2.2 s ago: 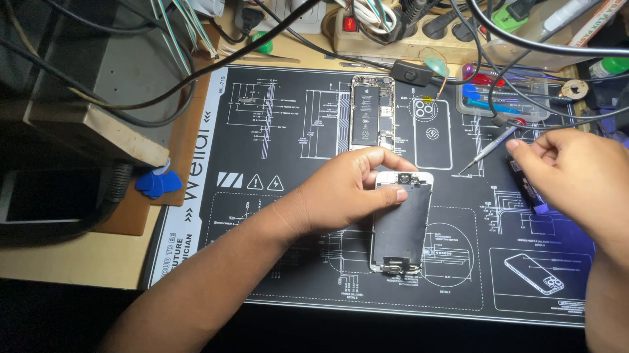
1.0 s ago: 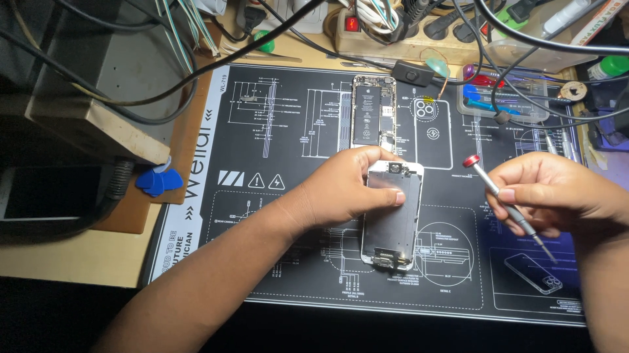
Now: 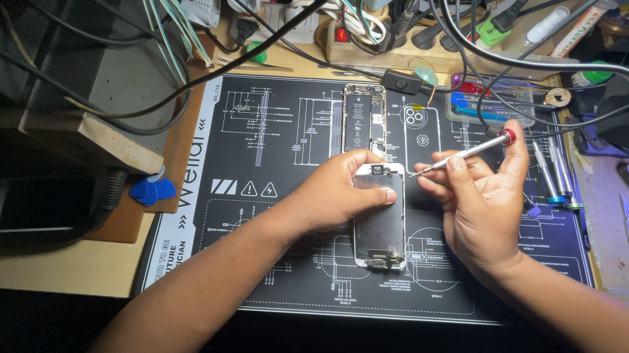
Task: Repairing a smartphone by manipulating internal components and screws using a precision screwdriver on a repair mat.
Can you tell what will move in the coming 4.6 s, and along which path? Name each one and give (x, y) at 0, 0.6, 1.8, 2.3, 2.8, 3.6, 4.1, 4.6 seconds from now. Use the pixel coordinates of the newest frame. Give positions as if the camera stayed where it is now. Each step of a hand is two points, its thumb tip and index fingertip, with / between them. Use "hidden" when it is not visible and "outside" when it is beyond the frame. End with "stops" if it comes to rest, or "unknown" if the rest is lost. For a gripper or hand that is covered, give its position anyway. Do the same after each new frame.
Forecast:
white-framed phone screen assembly: (379, 217) (381, 214) (384, 212) (383, 212) (354, 212) (353, 222) stops
silver precision screwdriver with red cap: (466, 154) (461, 156) (459, 158) (453, 165) (436, 171) (433, 181) stops
left hand: (393, 197)/(390, 169) (395, 194)/(394, 167) (391, 190)/(387, 168) (390, 190)/(385, 168) (371, 193)/(370, 172) (371, 207)/(367, 183) (374, 206)/(363, 188) (372, 202)/(363, 176)
right hand: (454, 160)/(509, 124) (451, 159)/(505, 128) (461, 158)/(501, 140) (461, 155)/(498, 148) (444, 165)/(440, 167) (438, 175)/(419, 178) (438, 183)/(418, 180) (437, 184)/(417, 178)

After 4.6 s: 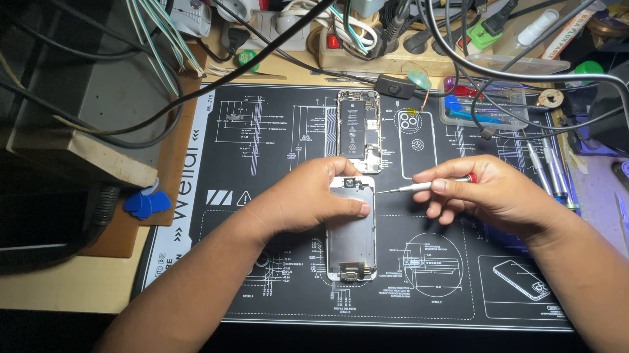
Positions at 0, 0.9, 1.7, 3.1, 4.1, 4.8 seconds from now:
silver precision screwdriver with red cap: (428, 185) (422, 181) (317, 123) hidden (427, 219) (421, 228)
left hand: (369, 211)/(360, 184) (366, 214)/(353, 196) (368, 214)/(359, 184) (367, 214)/(357, 188) (363, 223)/(361, 183) (363, 222)/(360, 181)
right hand: (434, 189)/(413, 183) (427, 188)/(409, 173) (323, 124)/(302, 108) (325, 135)/(306, 113) (431, 226)/(410, 215) (423, 233)/(401, 224)

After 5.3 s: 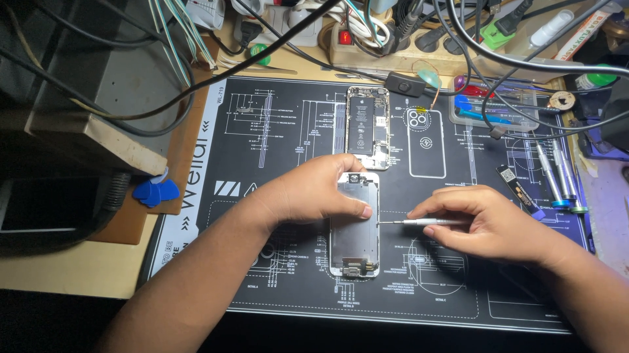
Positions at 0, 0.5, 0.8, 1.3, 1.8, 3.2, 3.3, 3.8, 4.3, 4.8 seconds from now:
white-framed phone screen assembly: (355, 225) (349, 214) (349, 214) (348, 215) stops
silver precision screwdriver with red cap: (429, 222) (426, 239) (421, 244) (419, 244) stops
left hand: (369, 215)/(367, 177) (361, 204)/(356, 160) (362, 204)/(356, 159) (361, 204)/(355, 162) (360, 203)/(354, 162) (359, 195)/(354, 159) stops
right hand: (426, 232)/(410, 220) (423, 245)/(405, 237) (420, 250)/(402, 240) (420, 248)/(400, 240) (421, 247)/(401, 246) (409, 255)/(397, 243) (407, 256)/(396, 240) (409, 251)/(400, 244) (407, 255)/(399, 244) (409, 257)/(393, 235)

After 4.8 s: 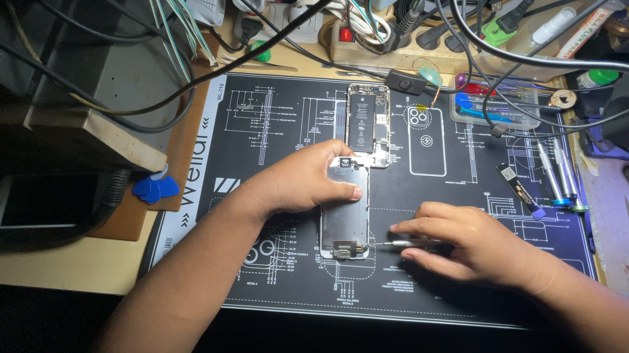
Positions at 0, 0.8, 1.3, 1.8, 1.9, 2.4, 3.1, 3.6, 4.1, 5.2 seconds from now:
white-framed phone screen assembly: (345, 208) (345, 208) (345, 207) (345, 207) (346, 207) (345, 209) (344, 210) (344, 210) (342, 210) (362, 203)
silver precision screwdriver with red cap: (416, 243) (414, 243) (413, 243) (415, 239) (421, 234) (406, 156) hidden hidden hidden (451, 144)
left hand: (361, 194)/(354, 155) (360, 195)/(353, 155) (360, 194)/(352, 155) (360, 194)/(352, 155) (359, 195)/(351, 154) (358, 196)/(352, 157) (359, 194)/(342, 170) (359, 195)/(345, 167) (360, 195)/(343, 170) (333, 216)/(357, 213)
right hand: (408, 254)/(393, 232) (413, 250)/(395, 238) (412, 251)/(394, 239) (416, 247)/(398, 235) (419, 243)/(402, 230) (414, 167)/(392, 146) (340, 112)/(318, 100) (337, 117)/(315, 101) (333, 125)/(312, 102) (458, 150)/(435, 150)

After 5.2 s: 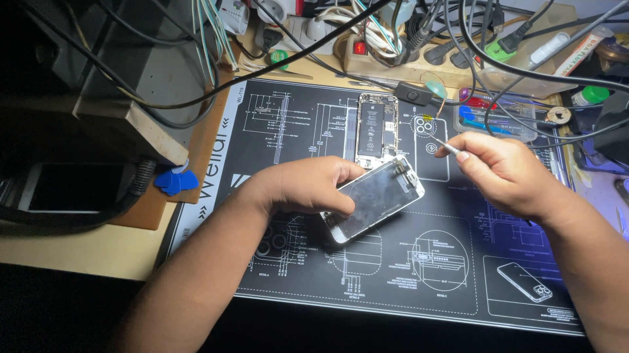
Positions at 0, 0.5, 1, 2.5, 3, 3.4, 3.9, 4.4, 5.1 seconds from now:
white-framed phone screen assembly: (374, 201) (367, 187) (372, 189) stops
silver precision screwdriver with red cap: (456, 151) (450, 196) (440, 220) (433, 227) stops
left hand: (345, 212)/(368, 210) (374, 206)/(366, 191) (374, 219)/(351, 214) (379, 217)/(350, 199) (379, 217)/(363, 205) (380, 215)/(351, 191) (380, 211)/(362, 199) (379, 211)/(357, 191) (380, 211)/(362, 192)
right hand: (463, 156)/(440, 156) (455, 200)/(422, 196) (447, 227)/(419, 218) (436, 234)/(410, 222) (435, 231)/(408, 229) (433, 229)/(408, 229) (427, 230)/(414, 226) (429, 222)/(414, 223) (427, 226)/(419, 229)

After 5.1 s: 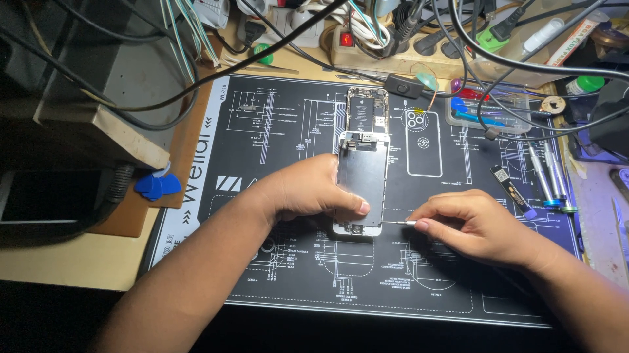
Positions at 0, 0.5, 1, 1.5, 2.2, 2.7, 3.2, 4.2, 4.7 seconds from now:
white-framed phone screen assembly: (361, 184) (361, 184) (360, 183) (361, 184) (361, 186) (362, 195) stops
silver precision screwdriver with red cap: (424, 224) (424, 223) (426, 223) (426, 223) (438, 212) (428, 146) (365, 121) hidden hidden
left hand: (369, 212)/(350, 192) (369, 213)/(345, 197) (367, 214)/(338, 200) (367, 213)/(341, 200) (366, 215)/(336, 194) (363, 224)/(337, 219) (362, 238)/(356, 224) stops
right hand: (418, 225)/(411, 228) (419, 227)/(409, 227) (419, 231)/(406, 222) (420, 232)/(408, 224) (434, 221)/(420, 210) (428, 153)/(412, 128) (349, 118)/(332, 107) (337, 129)/(308, 110) (353, 118)/(348, 104)

